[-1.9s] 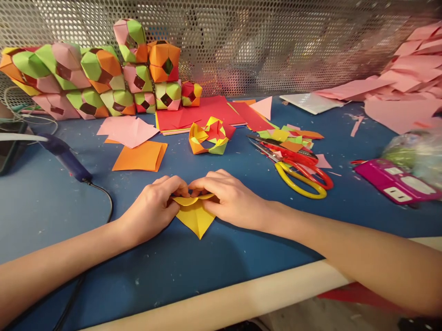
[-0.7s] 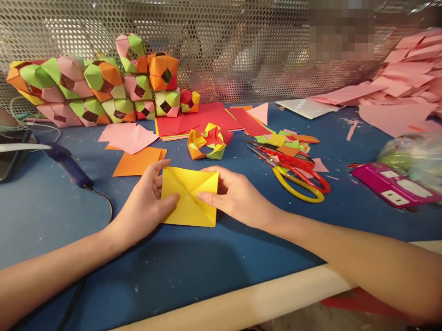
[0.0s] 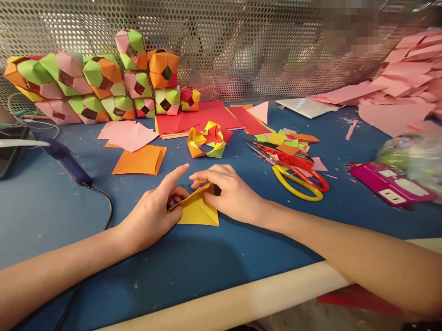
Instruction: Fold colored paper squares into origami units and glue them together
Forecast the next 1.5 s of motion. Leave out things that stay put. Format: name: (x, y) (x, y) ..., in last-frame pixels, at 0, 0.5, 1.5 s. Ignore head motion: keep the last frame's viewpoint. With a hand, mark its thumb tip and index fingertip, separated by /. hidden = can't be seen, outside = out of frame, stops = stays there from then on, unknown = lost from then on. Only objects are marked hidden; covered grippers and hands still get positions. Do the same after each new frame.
yellow paper square: (197, 206) (199, 207) (186, 184)
left hand: (175, 206)/(188, 167) (177, 208)/(197, 179) (184, 174)/(183, 171)
right hand: (210, 191)/(192, 181) (204, 195)/(192, 190) (202, 178)/(202, 163)

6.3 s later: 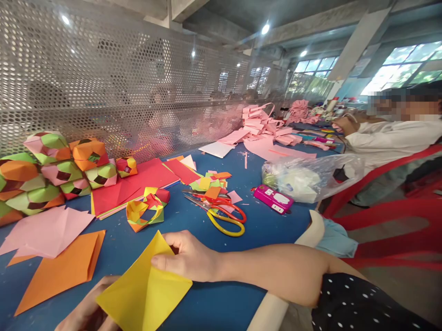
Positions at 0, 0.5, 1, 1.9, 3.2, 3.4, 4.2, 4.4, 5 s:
yellow paper square: (146, 283) (146, 280) (149, 279) (150, 288) (149, 292) (155, 303) (145, 287) (147, 289) (155, 314)
right hand: (153, 265)/(158, 264) (153, 260)/(160, 259) (153, 257)/(155, 256) (156, 274)/(156, 269) (162, 272)/(165, 277) (164, 280)/(157, 282) (158, 266)/(154, 251) (159, 267)/(154, 253) (157, 280)/(162, 263)

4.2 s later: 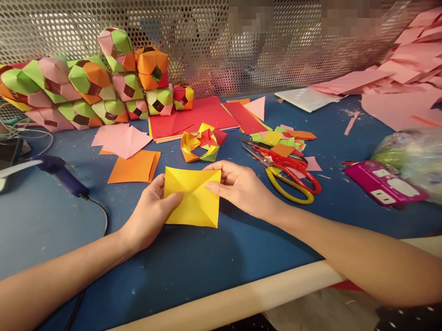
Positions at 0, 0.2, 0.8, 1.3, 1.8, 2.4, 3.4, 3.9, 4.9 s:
yellow paper square: (192, 196) (193, 198) (201, 215) (205, 225) (201, 222) (201, 221) (200, 221) (200, 217) (199, 217)
left hand: (187, 191)/(185, 180) (188, 193)/(188, 183) (190, 199)/(194, 196) (201, 207)/(194, 217) (198, 202)/(195, 211) (197, 202)/(194, 211) (188, 205)/(199, 205) (188, 207)/(200, 201) (194, 203)/(200, 202)
right hand: (207, 186)/(203, 174) (207, 187)/(204, 175) (206, 194)/(213, 183) (205, 200)/(208, 204) (207, 203)/(209, 205) (208, 202)/(207, 204) (211, 202)/(196, 209) (211, 202)/(196, 206) (204, 203)/(203, 201)

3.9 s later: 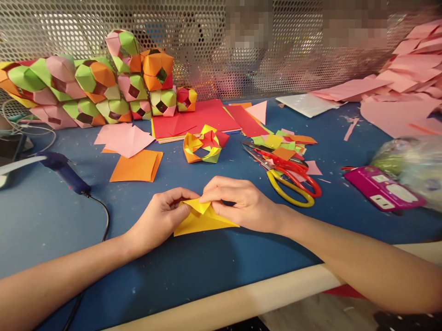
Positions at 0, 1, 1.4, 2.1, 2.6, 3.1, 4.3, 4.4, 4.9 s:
left hand: (190, 207)/(202, 201) (197, 203)/(202, 202) (197, 201)/(202, 201) (193, 200)/(201, 196) (200, 203)/(202, 206) (200, 204)/(205, 202) (180, 181)/(197, 189) (184, 185)/(199, 192) (204, 208)/(201, 185)
right hand: (213, 202)/(199, 206) (206, 203)/(206, 201) (205, 203)/(206, 203) (208, 198)/(207, 200) (206, 201)/(207, 205) (205, 200)/(206, 203) (207, 197)/(209, 201) (208, 197)/(210, 201) (208, 194)/(207, 192)

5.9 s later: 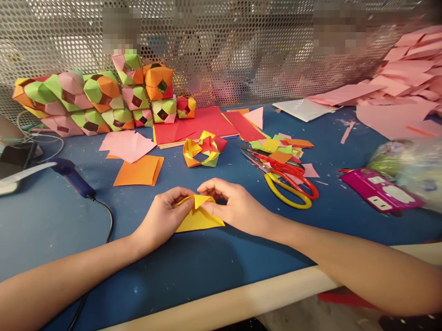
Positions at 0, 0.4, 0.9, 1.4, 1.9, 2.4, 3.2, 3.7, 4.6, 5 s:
left hand: (196, 199)/(199, 200) (186, 206)/(199, 193) (193, 196)/(201, 194) (195, 196)/(203, 200) (200, 210)/(203, 208) (196, 206)/(193, 213) (194, 204)/(203, 202) (192, 205)/(203, 202) (199, 204)/(204, 201) (196, 201)/(197, 210)
right hand: (205, 205)/(200, 197) (204, 200)/(201, 196) (204, 197)/(199, 193) (205, 201)/(203, 199) (207, 203)/(200, 201) (204, 203)/(199, 195) (211, 200)/(200, 205) (206, 205)/(200, 205) (205, 200)/(207, 202) (204, 207)/(206, 206)

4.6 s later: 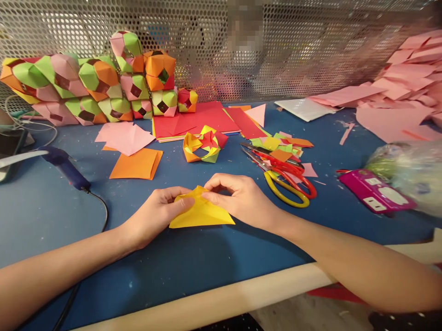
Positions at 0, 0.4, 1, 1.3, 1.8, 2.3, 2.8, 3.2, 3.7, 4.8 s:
yellow paper square: (200, 209) (198, 211) (200, 219) (199, 220) (198, 217) (197, 217) (200, 209) (200, 216) (200, 220) (198, 217)
left hand: (198, 200)/(203, 197) (195, 196)/(195, 205) (196, 204)/(200, 209) (192, 206)/(200, 207) (188, 205)/(201, 202) (200, 204)/(201, 205) (189, 200)/(199, 196) (199, 201)/(195, 212) (199, 201)/(202, 207) (186, 207)/(200, 206)
right hand: (203, 196)/(205, 198) (202, 203)/(204, 201) (204, 206)/(203, 204) (209, 204)/(203, 207) (212, 200)/(201, 206) (211, 202)/(201, 207) (208, 197)/(200, 198) (203, 201)/(206, 205) (202, 201)/(202, 204) (202, 204)/(202, 203)

